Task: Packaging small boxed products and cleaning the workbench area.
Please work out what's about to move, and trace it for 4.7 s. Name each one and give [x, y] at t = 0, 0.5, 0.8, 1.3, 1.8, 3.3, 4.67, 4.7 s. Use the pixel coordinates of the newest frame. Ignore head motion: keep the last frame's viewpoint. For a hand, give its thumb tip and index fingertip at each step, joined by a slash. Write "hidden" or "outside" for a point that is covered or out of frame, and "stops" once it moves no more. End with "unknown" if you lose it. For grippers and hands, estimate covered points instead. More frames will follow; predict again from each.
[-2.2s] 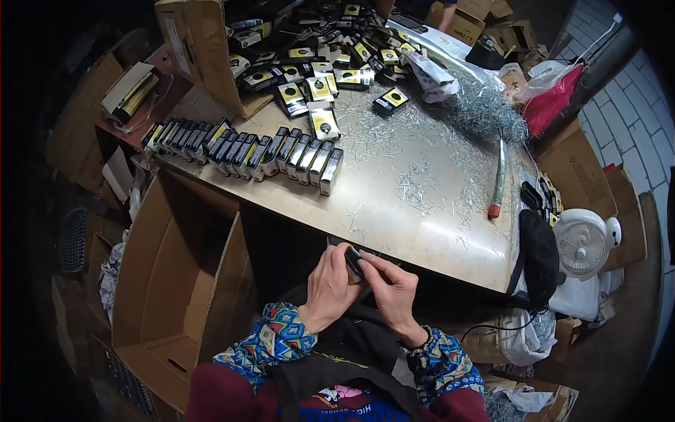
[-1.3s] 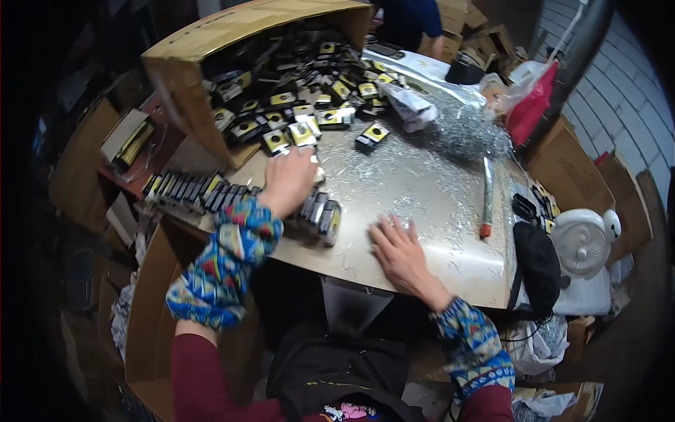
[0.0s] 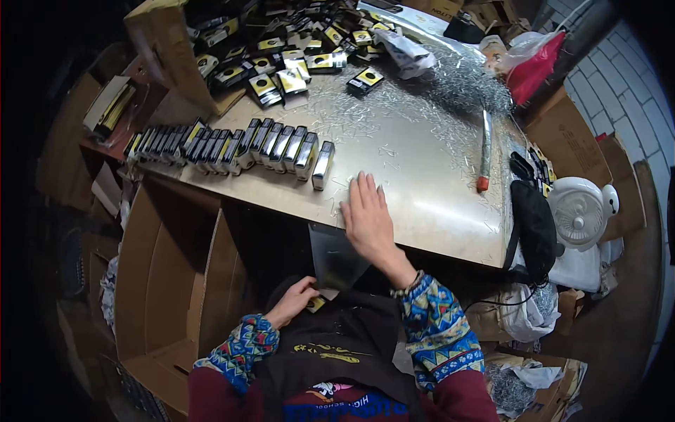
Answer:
small black and yellow box: [315, 302] [326, 304] [324, 300] [308, 285] [325, 257] stops
bunch of metal paper clips: [355, 206] [331, 293] [323, 289] [307, 280] [328, 250] hidden hidden hidden
left hand: [317, 291]/[320, 286] [334, 309]/[326, 293] [335, 311]/[321, 285] [326, 296]/[302, 259] [349, 272]/[323, 228] [355, 268]/[333, 238] [341, 265]/[324, 240] [340, 264]/[324, 239]
right hand: [343, 205]/[355, 181] [366, 266]/[350, 255] [337, 309]/[325, 291] [350, 273]/[346, 263] [349, 254]/[344, 245] [354, 243]/[352, 220] [345, 261]/[343, 250] [344, 262]/[343, 250]

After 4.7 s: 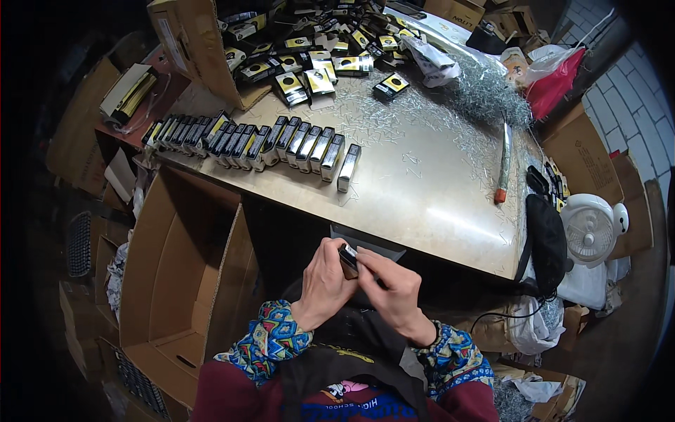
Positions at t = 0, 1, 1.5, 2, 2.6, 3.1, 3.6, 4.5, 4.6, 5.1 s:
small black and yellow box: [349, 261] [355, 163] [355, 163] [355, 163] [355, 163] [355, 163] [355, 163] hidden hidden hidden
small black and yellow box: [274, 140] [274, 140] [272, 141] [304, 224] [339, 251] [338, 251] [357, 249] hidden hidden hidden
row of small boxes: [280, 146] [280, 146] [280, 146] [280, 146] [280, 146] [280, 146] [280, 146] [295, 154] [289, 153] [282, 147]
left hand: [356, 268]/[343, 243] [228, 158]/[207, 165] [241, 173]/[222, 168] [320, 235]/[307, 198] [344, 266]/[332, 231] [346, 264]/[332, 235] [362, 256]/[350, 230] [320, 140]/[315, 123] [317, 140]/[311, 122] [242, 123]/[209, 118]
right hand: [362, 266]/[361, 254] [313, 99]/[298, 107] [281, 155]/[280, 99] [325, 213]/[326, 163] [356, 251]/[353, 241] [356, 253]/[355, 243] [365, 252]/[367, 235] [354, 191]/[372, 135] [353, 191]/[371, 136] [352, 183]/[380, 139]

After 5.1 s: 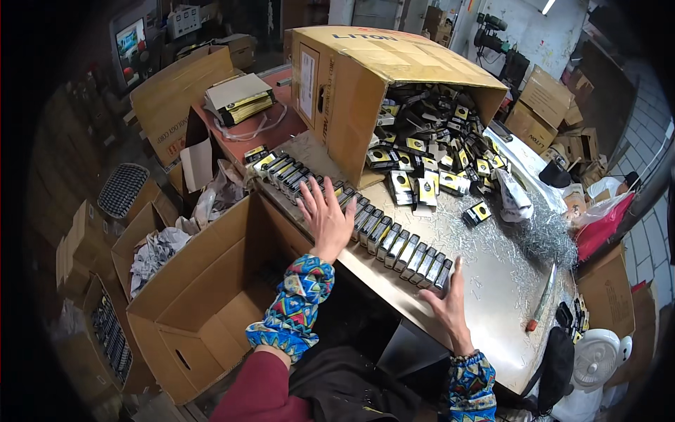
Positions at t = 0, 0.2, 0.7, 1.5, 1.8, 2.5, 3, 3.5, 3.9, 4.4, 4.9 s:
row of small boxes: [382, 236] [384, 234] [388, 235] [393, 240] [261, 235] [273, 320] [285, 306] hidden hidden hidden hidden
small black and yellow box: [426, 192] [426, 192] [426, 192] [426, 192] [426, 192] [426, 192] [426, 192] [426, 192] [430, 198] [439, 232] [349, 333]
left hand: [355, 199]/[326, 178] [358, 206]/[334, 183] [357, 207]/[338, 185] [336, 210]/[323, 207] [214, 247]/[218, 250] [254, 291]/[244, 289] [301, 347]/[306, 339] [262, 258]/[264, 253] [406, 200]/[429, 194] [432, 228]/[431, 233] [345, 319]/[349, 321]
right hand: [426, 288]/[460, 259] [448, 277]/[447, 276] [438, 265]/[436, 277] [427, 271]/[456, 258] [288, 235]/[305, 203] [308, 343]/[309, 343] [297, 299]/[299, 302] [353, 268]/[347, 253] [441, 260]/[446, 249] [471, 282]/[479, 268] [439, 288]/[446, 271]

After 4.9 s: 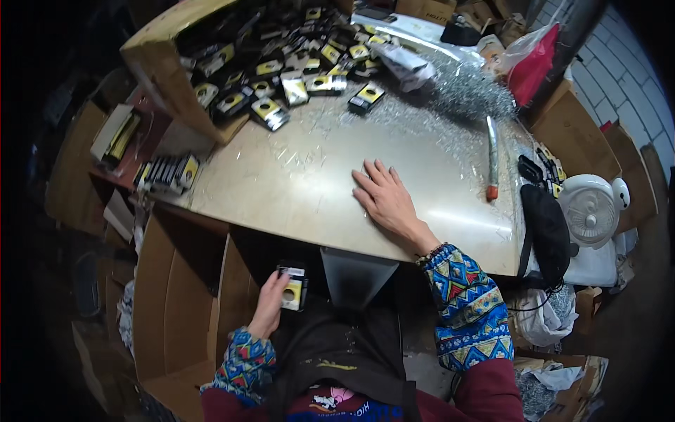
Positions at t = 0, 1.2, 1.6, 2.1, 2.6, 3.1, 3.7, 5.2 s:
small black and yellow box: [291, 288] hidden [300, 308] [329, 317] [343, 326] [343, 319] [331, 323] [343, 280]
bunch of metal paper clips: [374, 200] [403, 246] [403, 246] [367, 224] [346, 288] [343, 307] [334, 319] hidden
left hand: [285, 275]/[292, 273] [315, 305]/[306, 302] [302, 297]/[300, 295] [332, 305]/[335, 297] [342, 314]/[345, 305] [363, 326]/[339, 297] [343, 331]/[327, 304] [359, 288]/[333, 257]
right hand: [357, 195]/[358, 173] [376, 390]/[204, 288] outside/[138, 392] [348, 211]/[344, 196] [364, 275]/[350, 255] [358, 311]/[346, 295] [355, 313]/[344, 301] [359, 259]/[359, 239]

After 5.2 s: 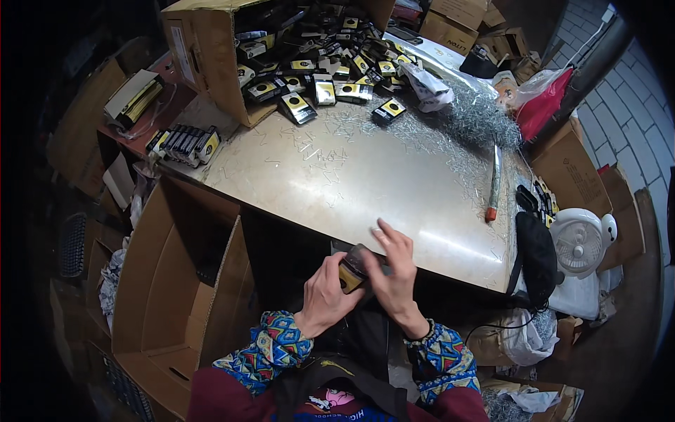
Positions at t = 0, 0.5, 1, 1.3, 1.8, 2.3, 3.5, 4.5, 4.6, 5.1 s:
small black and yellow box: [352, 270] [346, 266] [350, 272] [345, 269] [342, 266] [363, 206] [214, 145] stops
small black and yellow box: [297, 108] [297, 108] [297, 108] [297, 108] [297, 108] [297, 108] [291, 223] [337, 324] [336, 320] [331, 318]
bunch of metal paper clips: hidden hidden hidden hidden hidden hidden [390, 192] [342, 298] [340, 306] hidden
left hand: [359, 285]/[340, 251] [365, 283]/[334, 239] [360, 283]/[344, 246] [354, 278]/[339, 248] [349, 278]/[340, 251] [345, 207]/[346, 188] [288, 204]/[296, 201] [339, 315]/[338, 306] [345, 322]/[338, 306] [337, 330]/[326, 305]
right hand: [366, 255]/[370, 235] [368, 276]/[371, 256] [360, 275]/[360, 261] [354, 272]/[354, 259] [351, 275]/[351, 264] [387, 213]/[388, 199] [395, 194]/[393, 177] [377, 279]/[362, 266] [371, 289]/[357, 279] [339, 332]/[329, 317]

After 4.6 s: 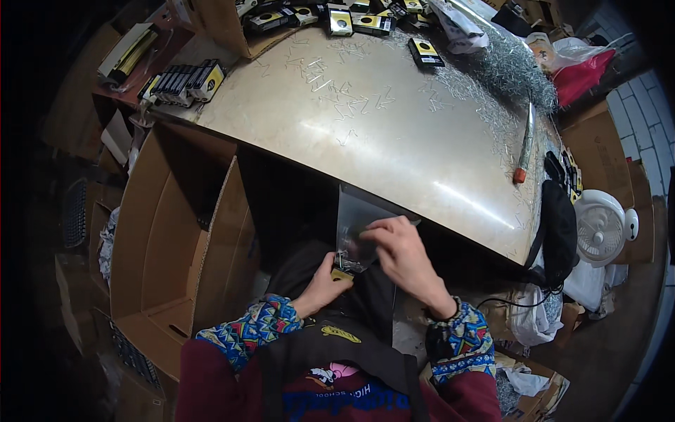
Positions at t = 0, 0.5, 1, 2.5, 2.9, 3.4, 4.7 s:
small black and yellow box: [342, 273] [336, 272] [353, 241] [353, 227] [350, 225] [347, 219] [234, 75]
left hand: [351, 277]/[344, 257] [341, 284]/[331, 256] [355, 262]/[340, 211] [362, 235]/[348, 197] [359, 236]/[343, 202] [354, 232]/[345, 205] [413, 73]/[411, 54]
right hand: [384, 244]/[368, 231] [344, 288]/[334, 271] [381, 230]/[379, 223] [363, 233]/[366, 210] [361, 229]/[361, 215] [360, 230]/[358, 218] [436, 130]/[438, 110]

